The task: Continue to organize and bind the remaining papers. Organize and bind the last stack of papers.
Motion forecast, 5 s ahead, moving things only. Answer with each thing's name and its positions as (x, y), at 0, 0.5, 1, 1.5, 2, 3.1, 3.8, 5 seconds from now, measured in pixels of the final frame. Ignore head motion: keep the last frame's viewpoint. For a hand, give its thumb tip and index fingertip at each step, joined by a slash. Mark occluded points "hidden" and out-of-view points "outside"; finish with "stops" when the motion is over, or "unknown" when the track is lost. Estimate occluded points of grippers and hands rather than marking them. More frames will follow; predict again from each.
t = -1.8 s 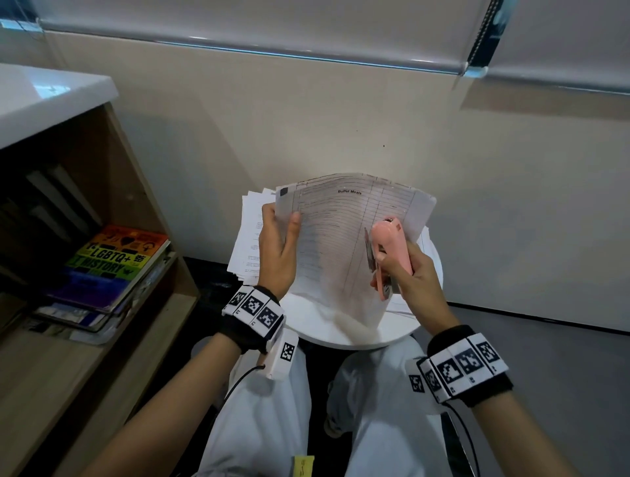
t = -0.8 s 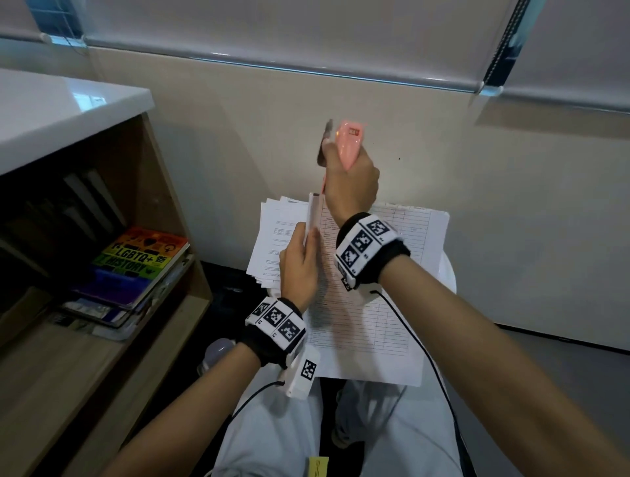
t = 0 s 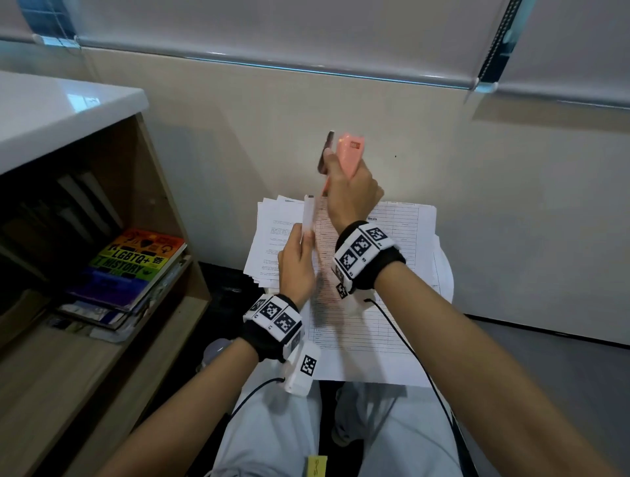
pink stapler: (345, 159) (421, 273) (443, 253) (408, 260) (402, 283) (326, 277) (317, 269) (373, 270)
paper set with titled menu table: (374, 293) (361, 283) (403, 270) stops
paper set with text paragraphs: (274, 244) (274, 244) (274, 244) (305, 226) (303, 216) (336, 321) (336, 324) (348, 331)
left hand: (310, 225)/(320, 241) (304, 226)/(313, 228) (284, 256)/(255, 256) (284, 263)/(255, 249) (268, 249)/(260, 255) (311, 299)/(304, 268) (311, 305)/(307, 274) (353, 302)/(355, 272)
right hand: (331, 146)/(330, 167) (409, 261)/(396, 273) (432, 250)/(434, 256) (390, 260)/(402, 269) (391, 278)/(392, 285) (316, 275)/(329, 272) (313, 272)/(321, 260) (363, 268)/(378, 265)

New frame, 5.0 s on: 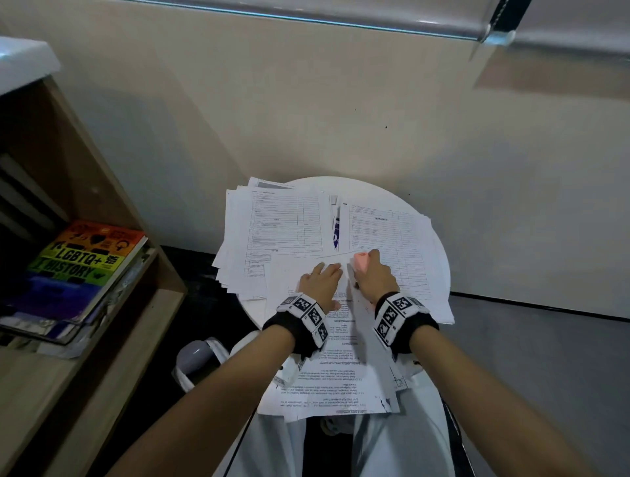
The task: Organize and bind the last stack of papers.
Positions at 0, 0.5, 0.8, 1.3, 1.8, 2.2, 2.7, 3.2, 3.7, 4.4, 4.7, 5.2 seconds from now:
pink stapler: (360, 266) (353, 258) (354, 256) (359, 242) (338, 261) (327, 283) (356, 293) (352, 297) (350, 296) (372, 288) (394, 309) (375, 320)
paper set with text paragraphs: (333, 339) (332, 340) (331, 339) (332, 341) (327, 334) (327, 334) (327, 334) (327, 334) (318, 332) (326, 332) (327, 334) (318, 337)
left hand: (338, 304)/(340, 268) (338, 305)/(341, 266) (338, 305)/(341, 266) (339, 304)/(342, 265) (324, 271)/(323, 268) (215, 263)/(220, 266) (186, 370)/(188, 366) (172, 332)/(183, 343) (277, 319)/(271, 309) (291, 310)/(288, 317) (287, 316)/(286, 309) (282, 294)/(281, 291)
right hand: (349, 265)/(366, 260) (352, 270)/(362, 249) (348, 263)/(362, 246) (353, 245)/(367, 234) (329, 268)/(340, 249) (318, 289)/(330, 271) (345, 290)/(356, 274) (342, 290)/(353, 277) (341, 293)/(352, 284) (357, 285)/(360, 291) (378, 303)/(380, 314) (358, 319)/(359, 310)

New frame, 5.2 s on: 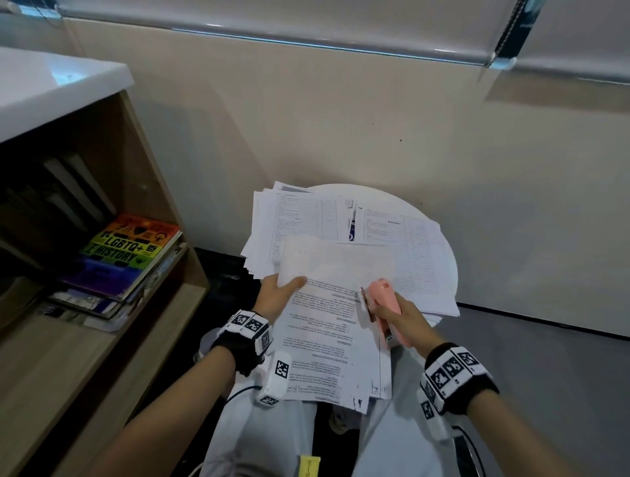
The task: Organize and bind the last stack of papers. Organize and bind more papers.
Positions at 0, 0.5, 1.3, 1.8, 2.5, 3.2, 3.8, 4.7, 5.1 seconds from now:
pink stapler: (386, 306) (388, 309) (407, 257) (408, 255) (346, 142) (327, 154) (413, 277) (422, 247) (388, 280)
paper set with text paragraphs: (333, 321) (336, 309) (356, 252) (358, 260) (363, 295) (342, 291) (348, 267) (391, 250) (397, 242)
paper set with lined checklist tables: (303, 218) (303, 218) (303, 218) (303, 218) (303, 218) (303, 218) (303, 218) (303, 218) (310, 236)
left hand: (303, 278)/(302, 277) (305, 262)/(295, 251) (301, 216)/(300, 214) (305, 211)/(306, 214) (302, 217)/(307, 235) (299, 215)/(300, 240) (293, 208)/(295, 230) (281, 259)/(251, 248) (319, 284)/(314, 256)
right hand: (370, 303)/(371, 298) (375, 300)/(367, 301) (383, 258)/(391, 240) (384, 254)/(396, 237) (330, 117)/(328, 138) (308, 139)/(308, 166) (404, 251)/(386, 266) (403, 241)/(423, 254) (374, 283)/(387, 290)

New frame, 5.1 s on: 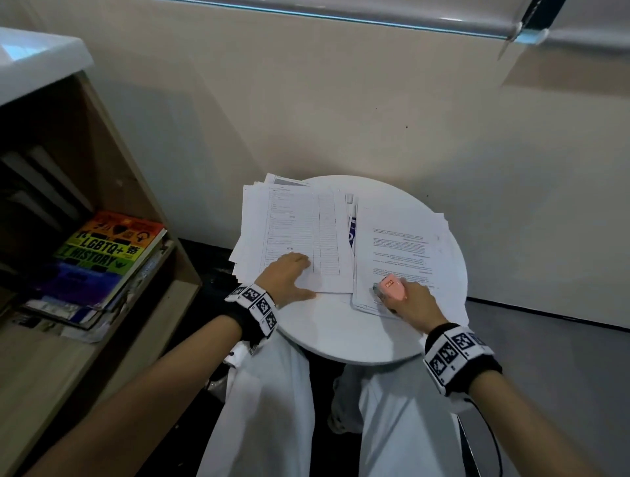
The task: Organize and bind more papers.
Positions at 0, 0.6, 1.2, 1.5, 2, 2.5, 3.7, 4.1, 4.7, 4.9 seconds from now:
pink stapler: (392, 289) (417, 295) (418, 295) (419, 297) (422, 293) (395, 263) (319, 272) (319, 268) (316, 260) (314, 257)
paper set with lined checklist tables: (305, 239) (302, 293) (316, 353) (297, 354) (318, 309) (335, 338) (326, 338) (326, 340) (329, 334) (330, 332)
left hand: (316, 293)/(310, 260) (298, 271)/(294, 280) (253, 332)/(218, 310) (234, 296)/(234, 292) (293, 235)/(279, 213) (297, 267)/(295, 243) (296, 280)/(305, 260) (295, 279)/(306, 261) (296, 279)/(304, 265) (294, 281)/(304, 267)
right hand: (377, 293)/(391, 299) (398, 289)/(400, 297) (400, 291)/(404, 297) (401, 289)/(402, 299) (405, 284)/(408, 295) (377, 256)/(386, 251) (314, 273)/(327, 262) (311, 276)/(329, 263) (307, 267)/(325, 257) (305, 274)/(324, 253)

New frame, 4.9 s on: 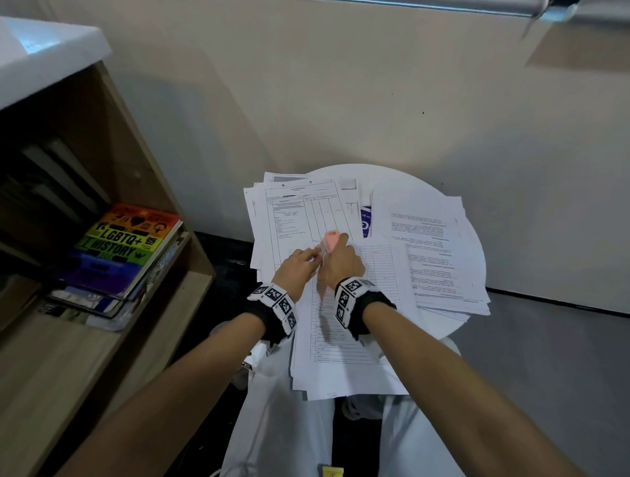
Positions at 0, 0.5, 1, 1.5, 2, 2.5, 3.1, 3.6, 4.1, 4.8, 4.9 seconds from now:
pink stapler: (331, 246) (367, 246) (392, 256) (387, 250) (388, 242) (387, 241) (357, 266) (381, 269) (385, 270) (378, 272) (379, 273)
left hand: (312, 270)/(321, 256) (325, 269)/(322, 246) (365, 282)/(367, 251) (364, 282)/(369, 254) (365, 282)/(371, 253) (368, 250)/(375, 258) (331, 250)/(329, 248) (220, 325)/(225, 323) (224, 341)/(221, 339) (256, 282)/(259, 273) (285, 271)/(285, 259)
right hand: (323, 262)/(340, 242) (362, 246)/(376, 244) (384, 257)/(401, 256) (382, 257)/(398, 250) (381, 242)/(398, 243) (378, 247)/(391, 235) (353, 279)/(363, 257) (368, 262)/(383, 259) stops

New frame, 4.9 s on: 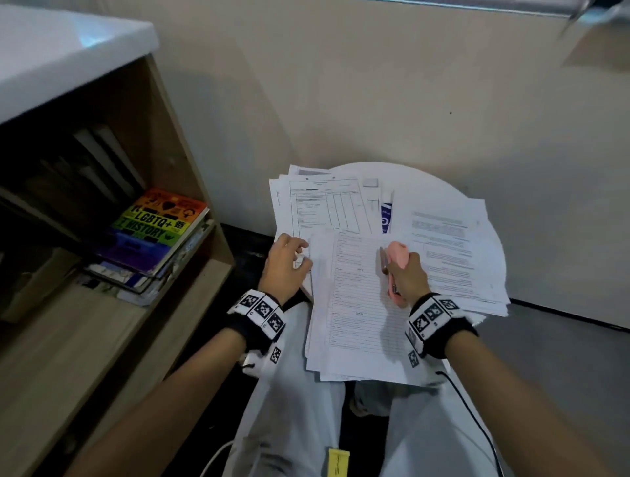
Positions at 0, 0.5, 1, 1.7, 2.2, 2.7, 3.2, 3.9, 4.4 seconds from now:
pink stapler: (397, 268) (397, 265) (349, 240) (346, 242) (354, 251) (365, 257) (418, 255) (434, 236) (450, 227)
paper set with lined checklist tables: (362, 305) (365, 307) (358, 321) (359, 329) (357, 339) (352, 344) (345, 301) (373, 232) (376, 246)
left hand: (305, 257)/(305, 246) (326, 263)/(321, 243) (323, 262)/(324, 237) (335, 258)/(332, 236) (333, 255)/(332, 242) (334, 268)/(327, 253) (305, 241)/(304, 229) (325, 187)/(331, 189) (328, 191)/(319, 165)
right hand: (388, 259)/(400, 257) (385, 263)/(396, 257) (348, 255)/(342, 233) (341, 258)/(334, 242) (349, 266)/(345, 250) (361, 272)/(355, 255) (402, 265)/(407, 252) (419, 251)/(419, 226) (439, 236)/(439, 213)

